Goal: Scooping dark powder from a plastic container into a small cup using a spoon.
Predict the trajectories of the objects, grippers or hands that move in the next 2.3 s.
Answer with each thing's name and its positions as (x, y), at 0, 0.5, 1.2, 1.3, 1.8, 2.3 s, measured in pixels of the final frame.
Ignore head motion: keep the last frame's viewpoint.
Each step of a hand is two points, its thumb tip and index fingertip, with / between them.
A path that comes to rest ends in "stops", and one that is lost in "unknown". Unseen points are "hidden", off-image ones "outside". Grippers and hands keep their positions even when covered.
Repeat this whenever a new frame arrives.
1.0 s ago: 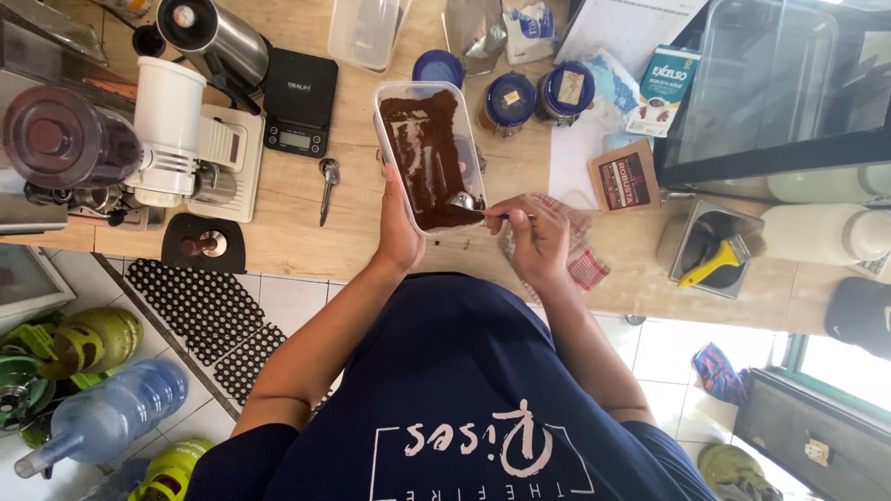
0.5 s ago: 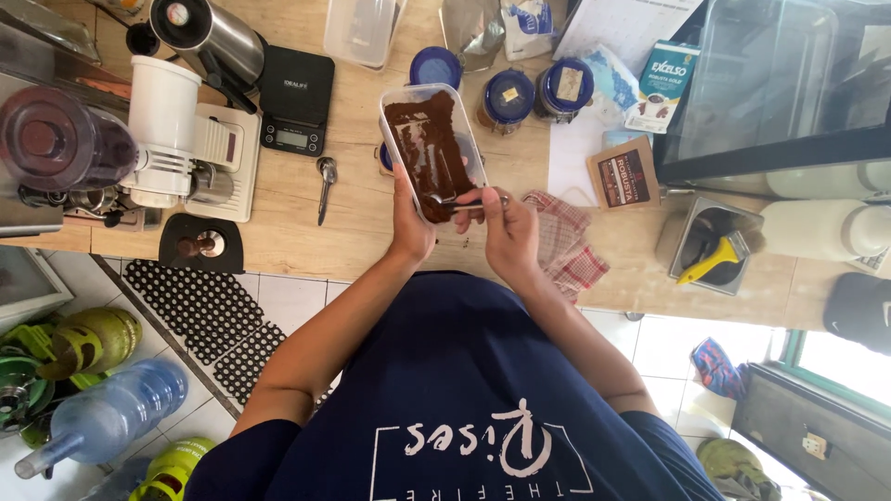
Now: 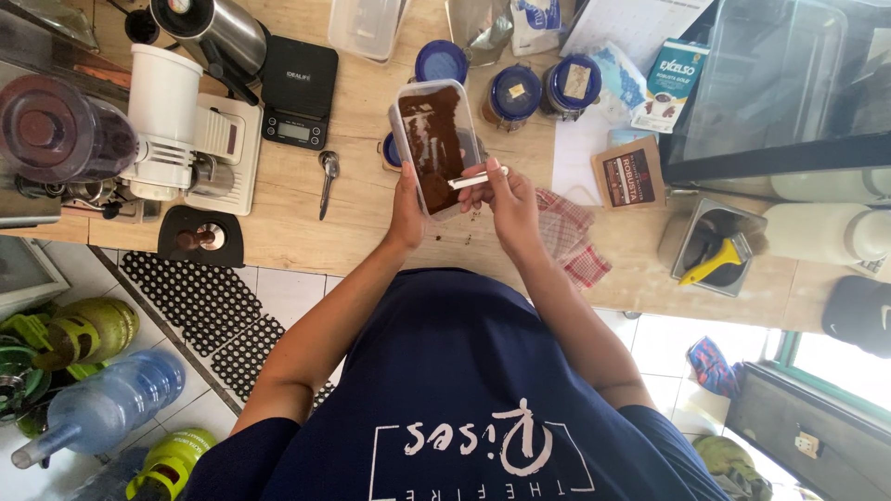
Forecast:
clear plastic container of dark powder: (439, 147) (387, 159) (381, 177) (386, 177) (398, 178) (389, 184)
metal spoon: (466, 181) (489, 149) (462, 162) stops
left hand: (402, 159)/(442, 145) (350, 158)/(388, 146) (344, 171)/(379, 170) (349, 171)/(383, 170) (359, 173)/(395, 172) (348, 174)/(386, 175)
right hand: (495, 159)/(465, 173) (525, 137)/(496, 142) (455, 173)/(453, 167) (456, 174)/(453, 168) (467, 184)/(461, 171) (471, 181)/(464, 168)

